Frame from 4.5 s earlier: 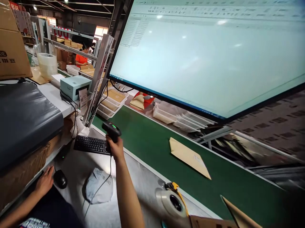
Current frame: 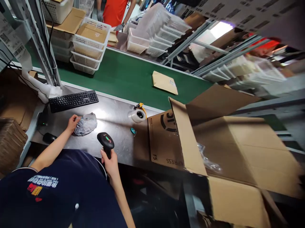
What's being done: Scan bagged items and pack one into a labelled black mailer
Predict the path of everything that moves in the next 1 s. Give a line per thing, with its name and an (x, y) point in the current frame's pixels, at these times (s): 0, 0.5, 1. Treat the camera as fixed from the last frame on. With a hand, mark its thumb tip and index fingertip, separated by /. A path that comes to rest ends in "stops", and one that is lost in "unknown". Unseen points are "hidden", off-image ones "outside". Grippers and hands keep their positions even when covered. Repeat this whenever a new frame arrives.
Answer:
left hand: (81, 117)/(78, 119) (83, 121)/(78, 116) (77, 137)/(76, 129)

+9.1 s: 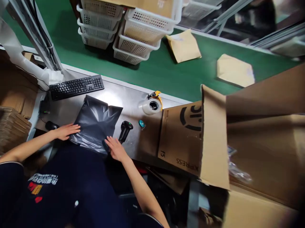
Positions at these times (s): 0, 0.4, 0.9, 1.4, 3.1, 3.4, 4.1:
black plastic mailer: (97, 124) (97, 126) (96, 123) (99, 116) (104, 120) (101, 118) (100, 114)
white shipping label: hidden hidden hidden hidden outside (66, 52) (99, 116)
left hand: (69, 137)/(79, 132) (68, 139)/(77, 139) (74, 126)/(75, 126) (82, 109)/(81, 109) outside (74, 74)/(73, 75) (91, 115)/(90, 117)
right hand: (112, 151)/(105, 140) (110, 151)/(101, 144) (113, 139)/(111, 140) (115, 120)/(117, 122) unknown

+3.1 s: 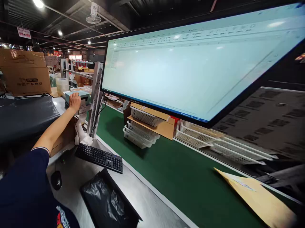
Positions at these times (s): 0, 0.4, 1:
black plastic mailer: (109, 203) (107, 198) (106, 196)
white shipping label: (82, 106) (109, 133) (104, 199)
left hand: (80, 98)/(83, 99) (106, 143)/(105, 143) (97, 189)/(94, 190)

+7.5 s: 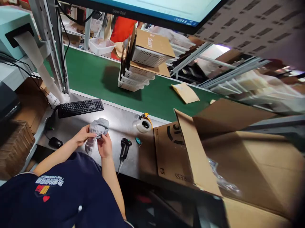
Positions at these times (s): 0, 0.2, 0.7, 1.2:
right hand: (101, 134)/(101, 133) (97, 136)/(102, 132) (100, 135)/(106, 131) (103, 132)/(106, 129)

